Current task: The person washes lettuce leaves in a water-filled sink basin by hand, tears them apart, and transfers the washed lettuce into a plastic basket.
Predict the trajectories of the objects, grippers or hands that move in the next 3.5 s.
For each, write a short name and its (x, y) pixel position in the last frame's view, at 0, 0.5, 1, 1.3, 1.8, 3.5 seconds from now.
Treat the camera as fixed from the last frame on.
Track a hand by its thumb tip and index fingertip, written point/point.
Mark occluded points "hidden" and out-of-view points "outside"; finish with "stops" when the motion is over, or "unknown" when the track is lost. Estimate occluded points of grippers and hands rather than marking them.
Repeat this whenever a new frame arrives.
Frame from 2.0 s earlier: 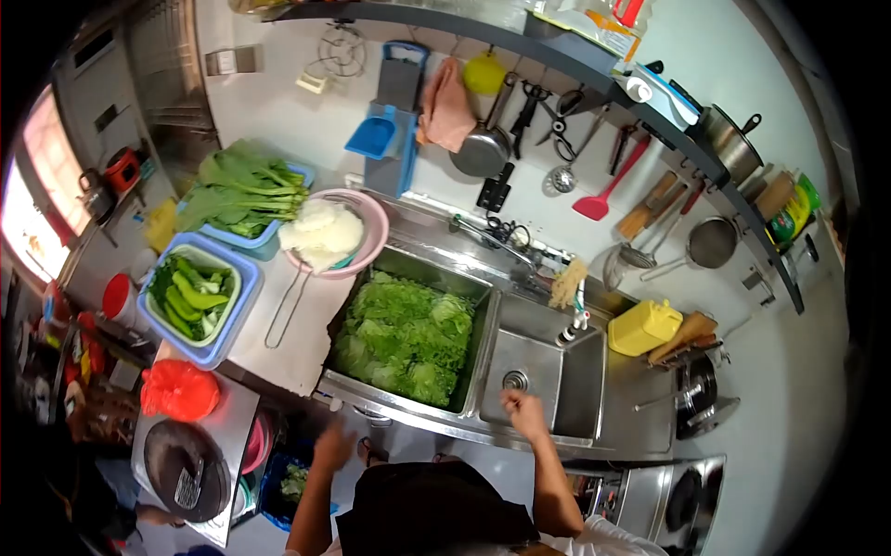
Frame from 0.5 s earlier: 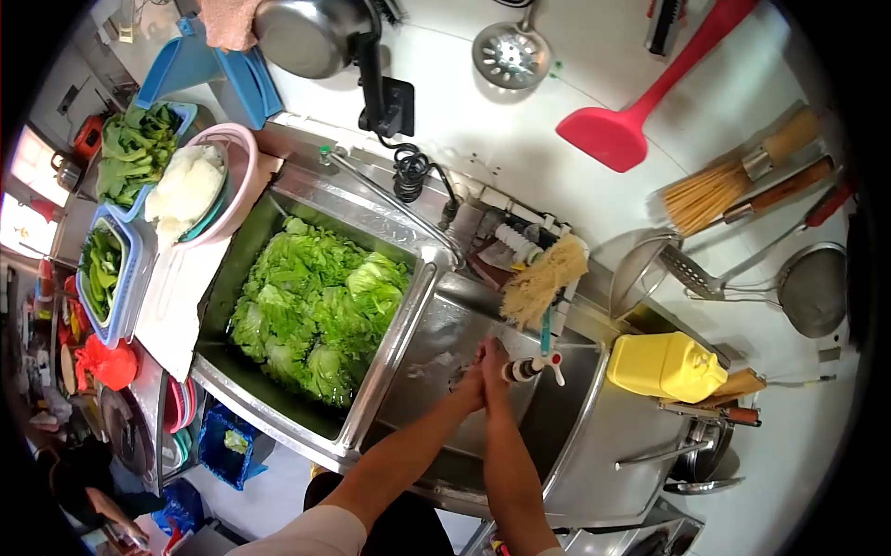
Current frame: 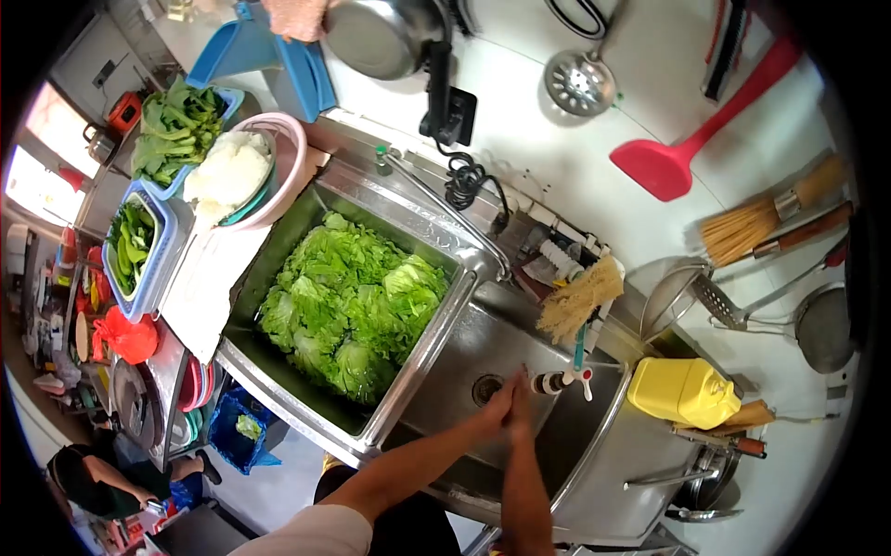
white basket of green peppers: (131, 243) (131, 243) (131, 243) (131, 243) (131, 243) (69, 305)
left hand: (514, 372)/(522, 383) (499, 394)/(494, 404) (445, 470)/(459, 454) (381, 464)/(398, 446) (310, 451)/(323, 440) (78, 364)/(80, 359)
right hand: (521, 373)/(515, 368) (580, 403)/(578, 398) (532, 455)/(529, 454) (397, 467)/(407, 452) (432, 412)/(428, 420) (316, 376)/(325, 377)

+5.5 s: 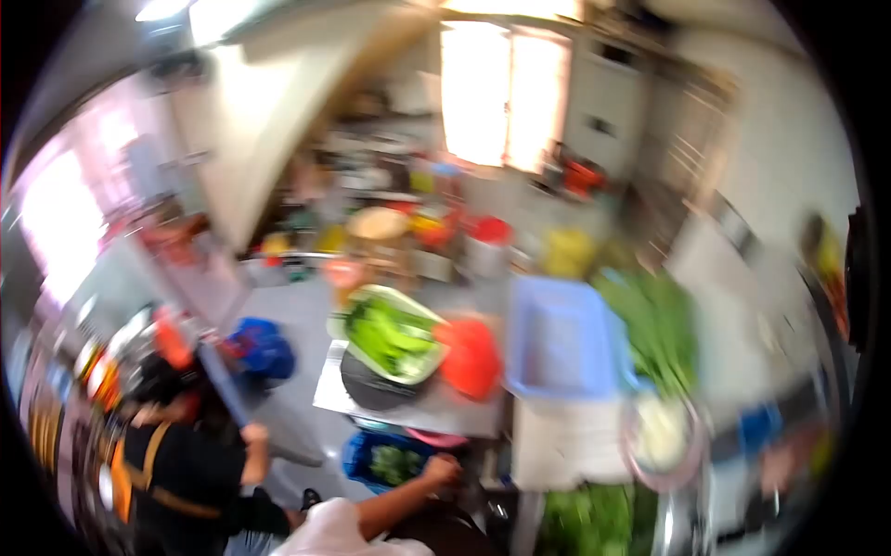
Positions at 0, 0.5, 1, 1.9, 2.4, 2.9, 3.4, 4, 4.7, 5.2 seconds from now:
bunch of green lettuce leaves: hidden hidden hidden hidden outside (533, 555) (530, 553) (545, 553) (534, 553) (537, 550)
left hand: (466, 468)/(466, 463) (542, 437)/(553, 420) (552, 406)/(556, 394) (603, 515)/(610, 511) outside/(559, 552) (550, 543)/(548, 538) (542, 538)/(537, 536) (562, 541)/(554, 537) stops
right hand: outside outside outside outside outside outside outside outside outside (544, 546)/(543, 552)

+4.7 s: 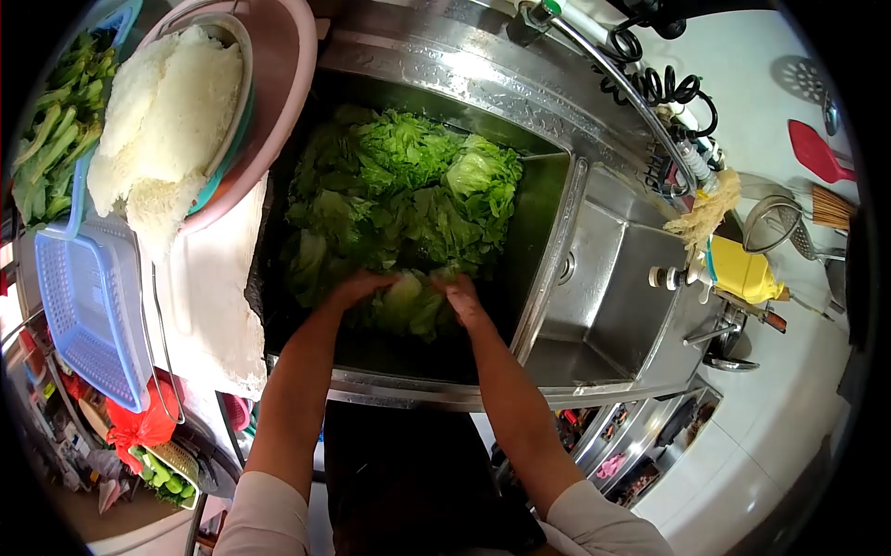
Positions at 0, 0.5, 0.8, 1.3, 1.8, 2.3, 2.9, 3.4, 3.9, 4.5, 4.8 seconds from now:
bunch of green lettuce leaves: (409, 302) (404, 306) (407, 303) (410, 303) (409, 303) (435, 305) (419, 304) (417, 304) stops
left hand: (400, 279)/(390, 277) (401, 281)/(391, 276) (395, 283)/(393, 282) (393, 280)/(389, 280) (381, 282)/(371, 281) (429, 301)/(421, 276) (403, 300)/(409, 280) (402, 291)/(404, 282) (413, 292)/(401, 281) (401, 298)/(388, 293) (407, 293)/(389, 291)
right hand: (432, 283)/(445, 266) (399, 294)/(415, 279) (412, 293)/(417, 276) (431, 283)/(440, 269) (426, 295)/(433, 273) (433, 291)/(437, 280) (430, 289)/(425, 276) (424, 293)/(429, 285) (422, 284)/(435, 289) (409, 296)/(419, 289) (413, 292)/(422, 284)

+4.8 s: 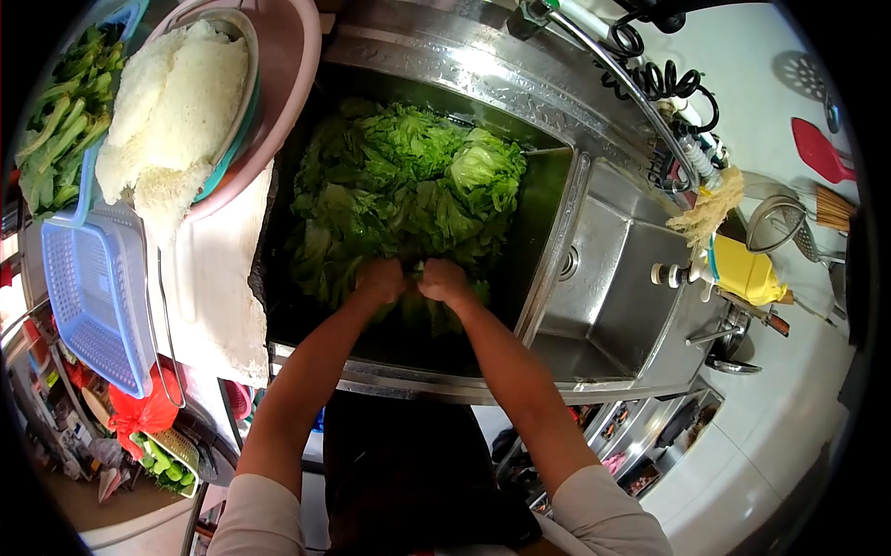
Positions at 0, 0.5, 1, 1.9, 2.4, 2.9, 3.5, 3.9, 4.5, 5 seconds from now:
bunch of green lettuce leaves: (416, 300) (419, 300) (432, 303) (415, 299) (394, 298) (406, 294) (405, 289) (398, 299) (407, 296) (478, 324)
left hand: (410, 285)/(392, 282) (422, 292)/(416, 277) (421, 279)/(417, 274) (416, 264)/(400, 250) (384, 276)/(368, 259) (402, 276)/(392, 262) (396, 258)/(398, 264) (407, 280)/(400, 275) (408, 265)/(394, 243) (456, 346)/(464, 306)
right hand: (416, 284)/(425, 276) (427, 287)/(434, 281) (433, 287)/(450, 289) (416, 262)/(424, 268) (387, 269)/(401, 253) (415, 266)/(412, 257) (412, 274)/(423, 258) (410, 281)/(415, 276) (411, 276)/(413, 270) (473, 327)/(492, 289)

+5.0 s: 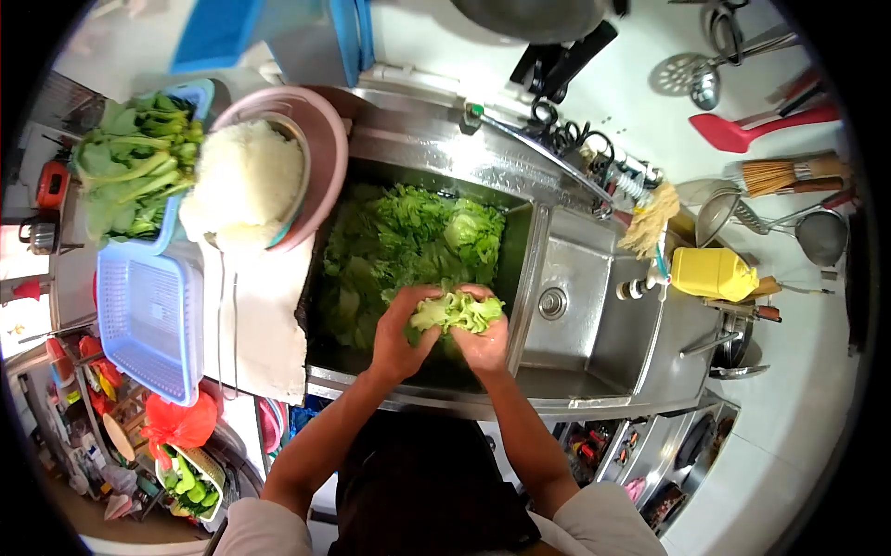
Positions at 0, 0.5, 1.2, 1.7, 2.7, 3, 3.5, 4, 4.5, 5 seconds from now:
bunch of green lettuce leaves: (451, 314) (428, 325) (428, 328) (370, 311) (429, 335) (444, 336) (257, 318) (118, 332) (130, 325) (129, 329)
left hand: (438, 329)/(437, 296) (418, 334)/(413, 312) (414, 332)/(409, 308) (288, 315)/(310, 279) (398, 389)/(408, 323) (424, 340)/(446, 343) (167, 381)/(202, 352) (100, 358)/(89, 325) (117, 334)/(115, 316) (126, 347)/(114, 324)
right hand: (451, 321)/(459, 294) (429, 328)/(433, 309) (432, 332)/(438, 316) (295, 351)/(313, 268) (398, 359)/(415, 285) (432, 313)/(443, 300) (309, 373)/(315, 298) (326, 362)/(331, 322) (348, 370)/(359, 337) (347, 371)/(352, 344)

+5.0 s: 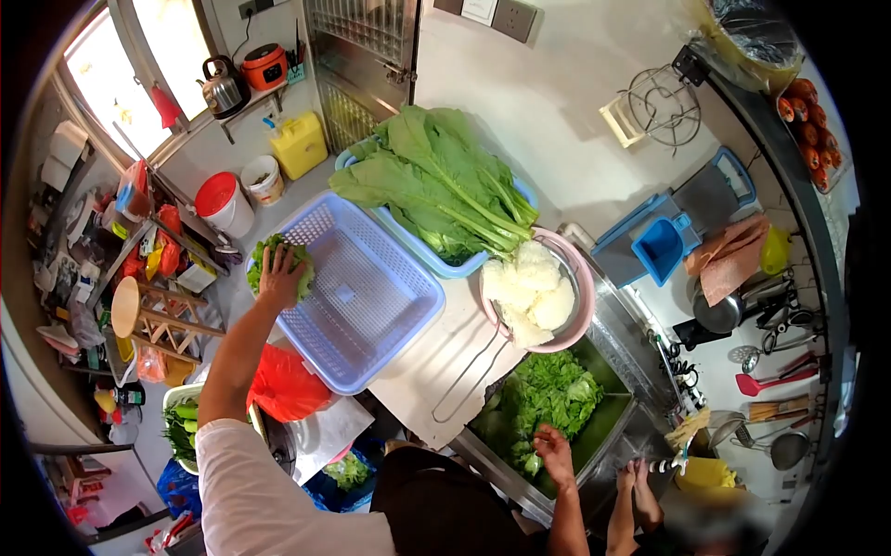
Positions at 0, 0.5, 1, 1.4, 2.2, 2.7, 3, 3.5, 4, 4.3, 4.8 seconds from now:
bunch of green lettuce leaves: hidden hidden hidden hidden (511, 442) (506, 443) (505, 442) (507, 440) (476, 438) (510, 423) (510, 427)
left hand: (298, 291)/(303, 262) (300, 284)/(303, 256) (297, 289)/(301, 254) (470, 365)/(488, 346) (506, 425)/(499, 421) (510, 422)/(500, 421) (509, 426)/(504, 426) (514, 427)/(506, 424) (481, 423)/(474, 415) (499, 421)/(492, 418) (504, 426)/(498, 413)
right hand: (537, 440)/(542, 426) (537, 441)/(541, 428) (531, 447)/(535, 435) (552, 452)/(549, 454) (526, 441)/(529, 440) (515, 442)/(517, 442) (511, 436)/(507, 432) (533, 404)/(546, 399) (520, 385)/(532, 373) (541, 395)/(541, 392) (522, 427)/(532, 419)

